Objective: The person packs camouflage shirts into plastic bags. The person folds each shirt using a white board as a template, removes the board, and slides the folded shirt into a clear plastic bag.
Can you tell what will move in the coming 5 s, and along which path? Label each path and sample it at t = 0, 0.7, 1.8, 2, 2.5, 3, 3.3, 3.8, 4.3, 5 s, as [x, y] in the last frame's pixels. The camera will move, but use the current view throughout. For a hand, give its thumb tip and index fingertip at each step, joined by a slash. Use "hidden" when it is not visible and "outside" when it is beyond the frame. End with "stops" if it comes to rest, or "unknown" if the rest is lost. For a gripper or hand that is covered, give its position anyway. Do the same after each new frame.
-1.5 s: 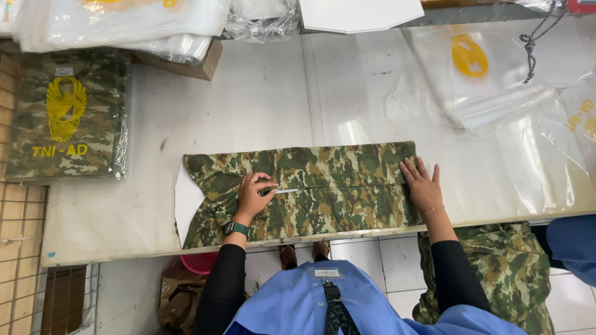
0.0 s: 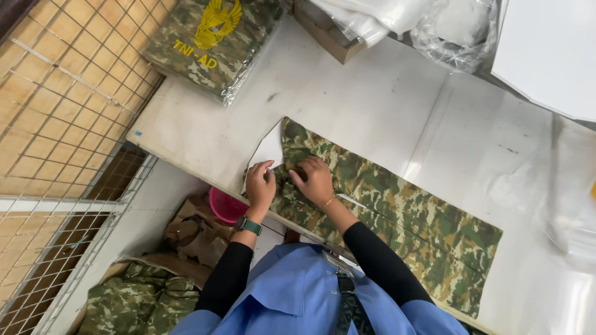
camouflage shirt: [372, 214] [367, 210] [370, 213] [375, 214] [363, 205] [363, 208] [369, 215] [374, 216] [370, 210] [373, 210]
small clear plastic clip: hidden hidden hidden hidden hidden hidden [443, 3] [274, 154] [250, 149] [269, 148]
left hand: [267, 171]/[274, 161] [280, 159]/[275, 155] [280, 164]/[281, 160] [281, 162]/[284, 159] [279, 163]/[281, 163] [280, 163]/[284, 162] [281, 164]/[287, 163] [278, 168]/[278, 159] [276, 169]/[273, 160] [280, 170]/[280, 154]
right hand: [290, 172]/[298, 166] [278, 172]/[280, 174] [343, 200]/[337, 199] [349, 202]/[347, 197] [459, 36]/[450, 42] [475, 16]/[465, 8] [388, 54]/[374, 46] [286, 159]/[290, 162] [273, 160]/[276, 159] [286, 172]/[280, 162]

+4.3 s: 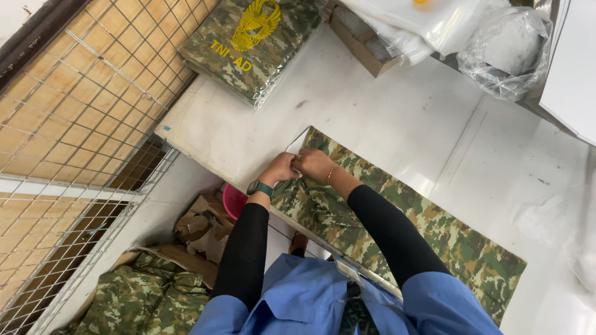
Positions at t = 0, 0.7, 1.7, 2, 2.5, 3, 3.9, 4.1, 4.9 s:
camouflage shirt: [391, 228] [394, 229] [401, 230] [407, 226] [355, 204] [375, 203] [394, 217] [400, 213] [406, 202]
white template board: [296, 144] [296, 144] [296, 144] [296, 144] [300, 174] [368, 140] [427, 157] [430, 150] [430, 150]
small clear plastic clip: [293, 165] [314, 166] [415, 205] [415, 205] hidden hidden hidden hidden hidden
left hand: [299, 177]/[297, 168] [303, 178]/[304, 163] [394, 228]/[392, 226] [414, 242]/[412, 242] [322, 228]/[322, 235] [334, 178]/[329, 187] [390, 144]/[379, 137] [421, 197]/[423, 181] [419, 210]/[435, 186]
right hand: [298, 168]/[301, 167] [310, 182]/[304, 171] [527, 290]/[517, 285] [508, 230]/[509, 211] [326, 179]/[327, 172] [429, 240]/[432, 238] [455, 189]/[461, 182] [422, 183]/[431, 165] outside

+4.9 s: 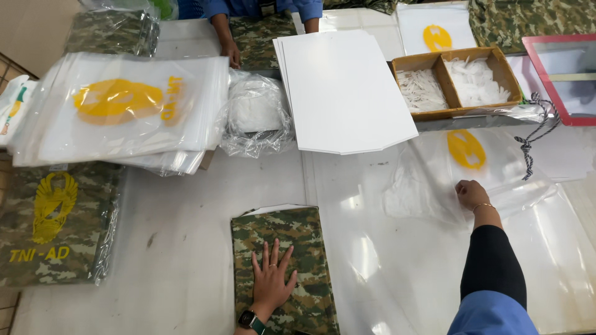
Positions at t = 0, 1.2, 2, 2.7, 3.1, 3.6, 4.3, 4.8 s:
clear plastic bag with yellow emblem: [475, 172] [273, 256] [234, 267] [234, 273] [234, 278] [233, 277] [237, 275] [253, 257]
left hand: [298, 271]/[292, 246] [264, 272]/[245, 258] [285, 296]/[274, 276] [281, 297]/[283, 300] [277, 292]/[279, 297] [292, 296]/[285, 302] [288, 304]/[291, 304] [222, 332]/[232, 318]
right hand: [465, 193]/[458, 196] outside/[286, 326] [310, 279]/[313, 279] [298, 297]/[299, 310] [292, 302]/[297, 315] [296, 296]/[291, 305] [305, 300]/[301, 288] [323, 290]/[319, 278]

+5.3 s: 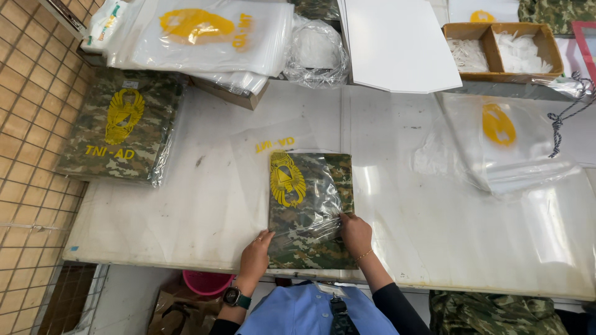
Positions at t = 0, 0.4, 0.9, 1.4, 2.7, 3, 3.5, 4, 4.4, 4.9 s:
camouflage shirt: [312, 211] [312, 211] [308, 211] [322, 216] [355, 211] [355, 213] [343, 211] [338, 217] [325, 236] [331, 233]
white template board: [310, 151] [310, 151] [309, 151] hidden [416, 227] [413, 234] [400, 241] [369, 261] [346, 277] [317, 297]
clear plastic bag with yellow emblem: [287, 183] [286, 185] [271, 180] [255, 178] [270, 161] [267, 161] [265, 162] [284, 146] [332, 143] [348, 148]
left hand: [257, 252]/[273, 232] [269, 243]/[279, 230] [253, 209]/[262, 199] [258, 235]/[272, 212] [289, 218]/[286, 213] [284, 220]/[285, 220] [292, 223]/[292, 225] [285, 207]/[288, 203] [283, 195]/[287, 196] [298, 186]/[298, 169]
right hand: [349, 228]/[341, 216] [329, 229]/[342, 223] [314, 221]/[320, 178] [333, 179]/[345, 162] [379, 238]/[384, 222] [302, 238]/[299, 225] [299, 225]/[301, 223] [352, 168]/[351, 166] [369, 212]/[365, 202] [375, 215]/[372, 209]

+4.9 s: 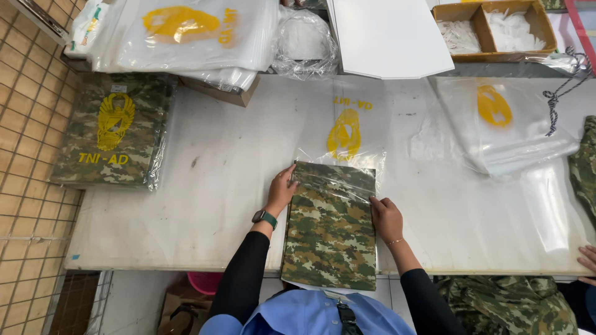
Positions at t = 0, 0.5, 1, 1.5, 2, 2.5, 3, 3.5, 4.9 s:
camouflage shirt: [331, 226] [332, 229] [319, 221] [309, 188] [302, 151] [292, 216] [287, 222] [291, 206] [102, 127]
clear plastic bag with yellow emblem: [343, 140] [342, 149] [319, 206] [309, 184] [305, 148] [295, 215] [286, 209] [291, 200] [104, 121]
left hand: [295, 181]/[294, 164] [296, 189]/[292, 193] [276, 276]/[279, 275] [259, 235]/[258, 243] [213, 115]/[213, 123] [196, 201]/[202, 203] [235, 140]/[234, 140] [257, 212]/[249, 210] [142, 127]/[125, 112]
right hand: [374, 206]/[371, 199] [378, 213]/[375, 207] [370, 279]/[364, 266] [371, 232]/[367, 228] [414, 124]/[410, 130] [400, 213]/[401, 205] [336, 132]/[332, 129] [328, 193]/[336, 186] [244, 185]/[239, 178]

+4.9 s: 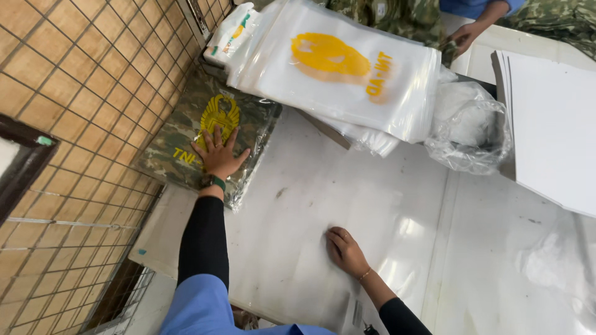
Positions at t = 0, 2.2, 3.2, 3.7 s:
left hand: [250, 149]/[236, 127] [266, 127]/[258, 107] [404, 328]/[409, 306] outside/[426, 315]
right hand: [330, 242]/[327, 233] [373, 302]/[371, 291] outside outside

